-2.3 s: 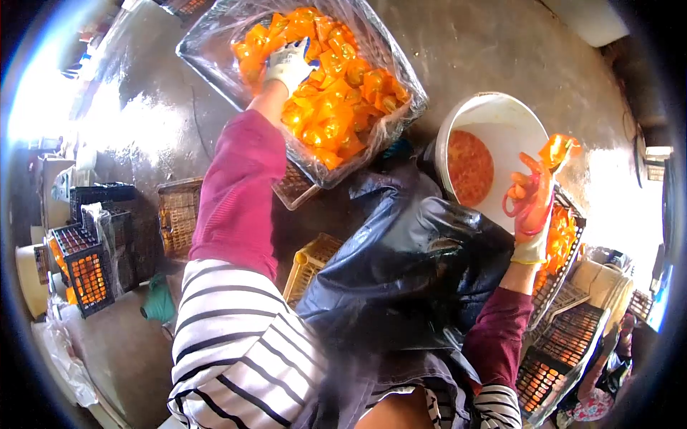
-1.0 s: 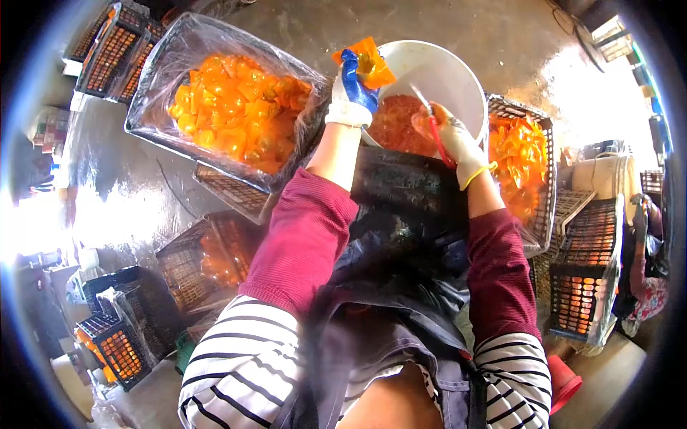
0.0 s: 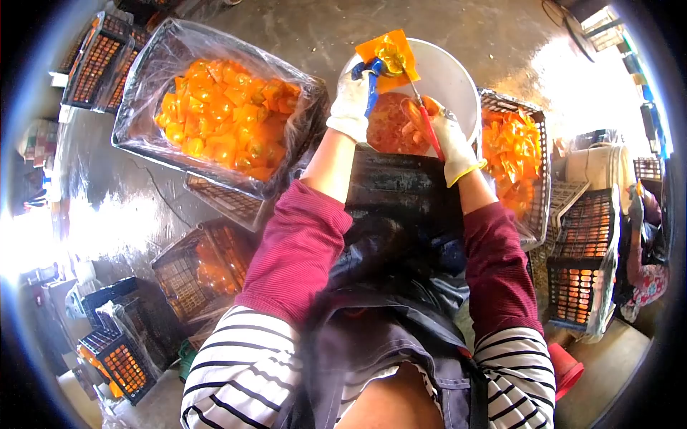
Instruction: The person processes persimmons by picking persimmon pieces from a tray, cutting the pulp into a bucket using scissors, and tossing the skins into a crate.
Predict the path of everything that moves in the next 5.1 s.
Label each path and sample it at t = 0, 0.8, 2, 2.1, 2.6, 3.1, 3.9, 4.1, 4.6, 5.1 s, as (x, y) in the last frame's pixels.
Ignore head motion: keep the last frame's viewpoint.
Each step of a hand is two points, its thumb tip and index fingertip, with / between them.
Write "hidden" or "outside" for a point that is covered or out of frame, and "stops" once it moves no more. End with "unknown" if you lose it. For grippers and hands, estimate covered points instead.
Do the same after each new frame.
red-handled scissors: (424, 116) (422, 111) (420, 113) (419, 113) (420, 114) (424, 114) (485, 128) (468, 115) (451, 115) (442, 110)
orange persimmon piece: (389, 59) (398, 69) (400, 75) (399, 76) (400, 78) (405, 75) hidden hidden hidden hidden
orange persimmon piece: hidden hidden hidden hidden hidden hidden hidden hidden (231, 118) (335, 63)
left hand: (377, 63)/(375, 64) (383, 75)/(382, 58) (386, 63)/(385, 61) (383, 71)/(383, 69) (379, 69)/(377, 70) (397, 84)/(389, 79) (256, 119)/(247, 115) (270, 146)/(241, 134) (219, 116)/(229, 109) (322, 50)/(328, 48)
right hand: (416, 107)/(409, 104) (417, 110)/(410, 105) (404, 117)/(406, 110) (405, 118)/(408, 110) (408, 115)/(406, 111) (422, 111)/(423, 101) (510, 110)/(477, 89) (485, 89)/(460, 79) (455, 88)/(435, 87) (448, 100)/(428, 95)

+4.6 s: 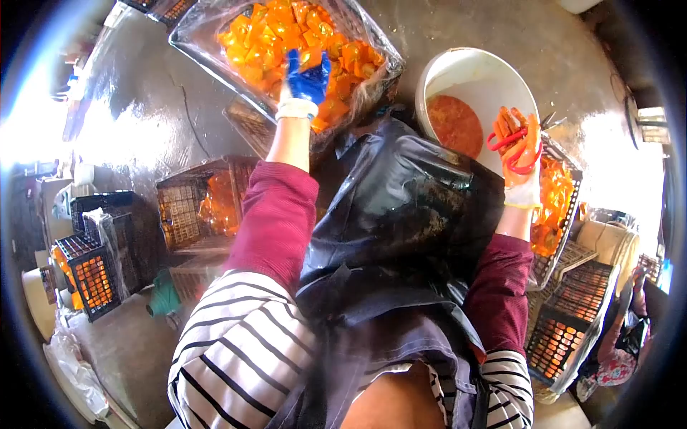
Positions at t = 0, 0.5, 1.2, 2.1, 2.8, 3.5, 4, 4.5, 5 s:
red-handled scissors: (521, 142) (515, 134) (482, 129) (487, 129) (491, 132) (505, 146) (542, 175) (533, 146) (522, 145)
plastic-lined crate of persimmon pieces: (288, 51) (288, 51) (288, 51) (288, 51) (288, 51) (288, 51) (288, 51) (299, 50) (303, 53)
orange persimmon piece: (309, 59) (439, 51) (472, 75) (486, 91) (478, 85) (505, 97) hidden hidden hidden
left hand: (299, 52)/(309, 50) (435, 33)/(437, 34) (460, 46)/(476, 55) (471, 95)/(467, 81) (465, 76)/(465, 73) (441, 75)/(431, 56) (238, 34)/(221, 22) outside outside
right hand: (534, 120)/(515, 111) (524, 128)/(506, 116) (471, 125)/(475, 113) (480, 121)/(481, 116) (482, 122)/(476, 121) (504, 122)/(487, 117) (567, 174)/(554, 147) (551, 133)/(535, 113) (540, 128)/(522, 111)

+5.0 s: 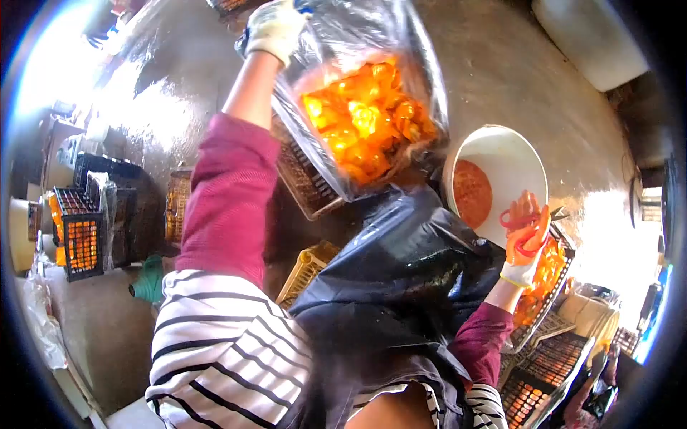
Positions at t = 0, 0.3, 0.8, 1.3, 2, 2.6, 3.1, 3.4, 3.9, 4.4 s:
red-handled scissors: (528, 227) (533, 231) (531, 234) (530, 204) (514, 205) (522, 194) (519, 200) (522, 195) (523, 203) (516, 195)
plastic-lined crate of persimmon pieces: (354, 94) (346, 86) (339, 85) stops
left hand: (308, 13)/outside (282, 13)/(271, 1) (355, 60)/(346, 47) (352, 55)/(335, 40) (400, 115)/(393, 114) (315, 58)/(303, 42) (311, 65)/(297, 49) (305, 46)/(296, 49) (305, 63)/(293, 41) (301, 53)/(295, 54)
right hand: (547, 216)/(535, 198) (547, 224)/(548, 202) (546, 219)/(531, 204) (540, 188)/(525, 180) (518, 188)/(508, 181) (525, 179)/(512, 173) (521, 183)/(510, 175) (522, 181)/(514, 173) (523, 186)/(515, 181) (511, 181)/(509, 181)

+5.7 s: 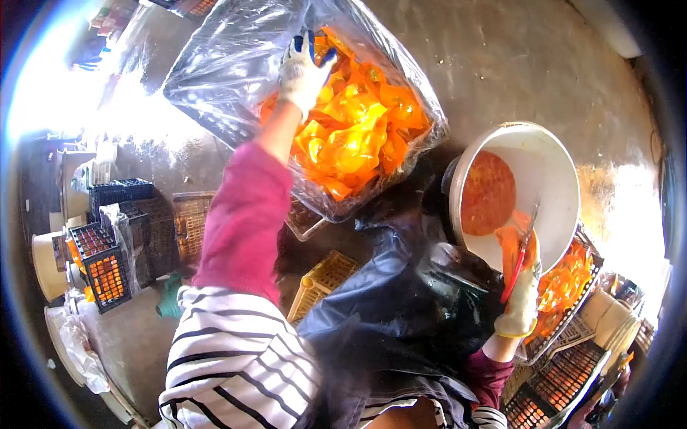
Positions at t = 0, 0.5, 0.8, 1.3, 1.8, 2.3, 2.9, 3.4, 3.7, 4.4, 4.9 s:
red-handled scissors: (523, 249) (515, 250) (511, 255) (510, 251) (510, 247) (505, 255) (510, 256) (541, 258) (524, 262) (528, 250) (519, 250)
plastic-lined crate of persimmon pieces: (311, 97) (311, 97) (311, 97) (311, 97) (329, 95) (315, 89) stops
orange persimmon piece: hidden hidden hidden hidden hidden hidden (337, 94) (506, 177) (515, 192) (544, 197) (531, 202)
left hand: (334, 56)/(309, 31) (371, 86)/(367, 73) (365, 115)/(358, 93) (358, 102)/(357, 84) outside (392, 92)/(377, 65) (317, 79)/(340, 68) (516, 186)/(522, 176) (521, 174)/(518, 165) (520, 206)/(521, 198) (508, 195)/(501, 180)
right hand: (517, 244)/(520, 223) (518, 240)/(520, 219) (524, 243)/(518, 224) (517, 248)/(513, 228) (523, 243)/(515, 229) (506, 250)/(510, 231) (508, 251)/(514, 235) (535, 257)/(537, 242) (516, 260)/(519, 247) (523, 248)/(528, 232) (512, 250)/(513, 238)

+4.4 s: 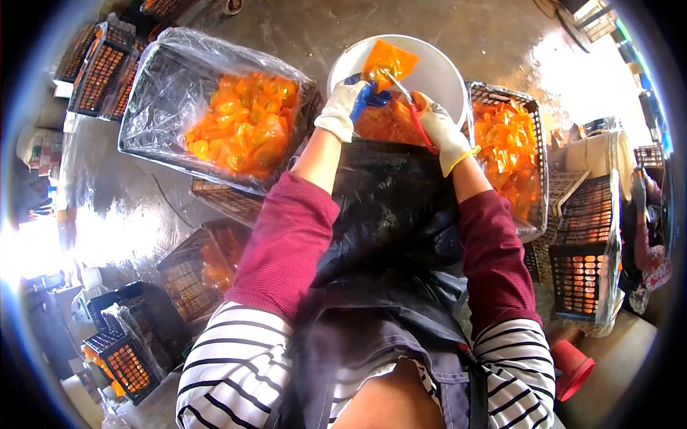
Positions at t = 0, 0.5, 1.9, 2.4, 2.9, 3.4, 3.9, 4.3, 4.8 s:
red-handled scissors: (412, 107) (404, 111) (417, 105) (472, 112) (447, 108) (403, 121) (396, 114) stops
orange persimmon piece: hidden hidden hidden hidden (253, 137) (338, 69) (363, 68) (369, 69) (369, 68)
left hand: (372, 81)/(377, 80) (359, 81)/(353, 80) (375, 68)/(361, 57) (278, 161)/(260, 147) (255, 133)/(257, 135) (320, 64)/(329, 57) (350, 61)/(359, 59) (358, 69)/(366, 70) (363, 73)/(366, 81)
right hand: (400, 105)/(405, 98) (391, 111)/(396, 110) (419, 99)/(417, 90) (489, 93)/(461, 82) (452, 81)/(435, 82) (392, 117)/(389, 109) (385, 114)/(385, 106) stops

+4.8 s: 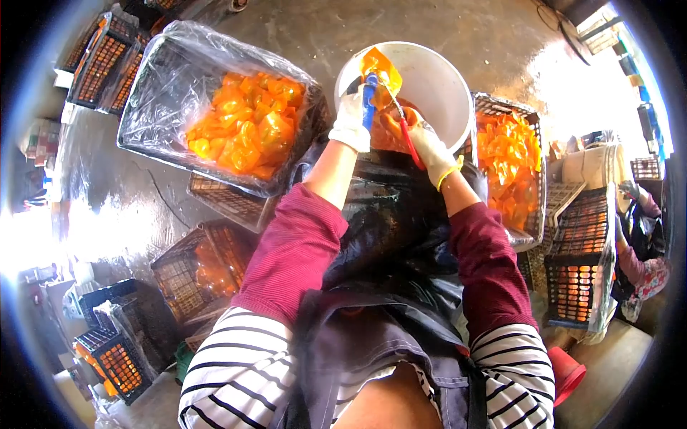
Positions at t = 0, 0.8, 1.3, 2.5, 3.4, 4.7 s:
red-handled scissors: (404, 123) (404, 125) (408, 118) (459, 130) (425, 132) (400, 121)
orange persimmon piece: (380, 75) (392, 86) (392, 79) (497, 84) hidden hidden
orange persimmon piece: hidden hidden hidden hidden (288, 84) (378, 81)
left hand: (375, 79)/(376, 88) (369, 94)/(367, 89) (380, 77)/(383, 72) (311, 93)/(288, 80) (285, 75)/(293, 63) (371, 74)/(379, 72)
right hand: (392, 118)/(394, 118) (394, 122)/(399, 114) (396, 120)/(395, 116) (477, 97)/(454, 92) (423, 108)/(414, 103) (386, 121)/(387, 120)

